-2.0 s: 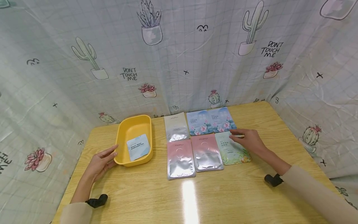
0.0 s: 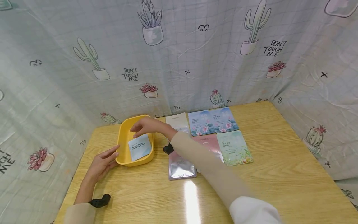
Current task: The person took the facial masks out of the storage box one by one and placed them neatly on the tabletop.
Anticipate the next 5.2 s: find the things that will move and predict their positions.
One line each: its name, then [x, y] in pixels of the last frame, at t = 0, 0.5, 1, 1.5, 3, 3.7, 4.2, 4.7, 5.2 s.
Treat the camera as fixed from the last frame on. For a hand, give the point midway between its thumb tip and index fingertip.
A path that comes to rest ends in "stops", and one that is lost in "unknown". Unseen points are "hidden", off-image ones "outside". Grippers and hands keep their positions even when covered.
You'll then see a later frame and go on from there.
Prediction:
small light blue sachet with black text: [140, 147] [140, 147] [139, 150] [134, 144] [133, 125] [141, 125] [144, 124] [151, 124] [166, 127]
right hand: [131, 135] [130, 141] [140, 144] [134, 139] [134, 123] [145, 123] [151, 124] [162, 124] [177, 128]

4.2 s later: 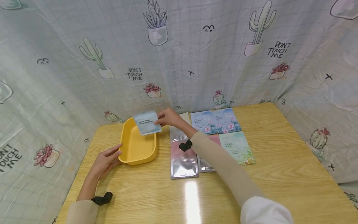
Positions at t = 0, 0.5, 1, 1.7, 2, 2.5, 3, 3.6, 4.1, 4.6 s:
small light blue sachet with black text: [147, 123] [155, 123] [169, 126] [181, 129] [185, 133] [192, 139] [198, 152] [196, 172] [192, 187] [187, 193]
right hand: [154, 124] [165, 123] [179, 128] [192, 131] [197, 134] [204, 142] [209, 155] [203, 172] [199, 185] [196, 192]

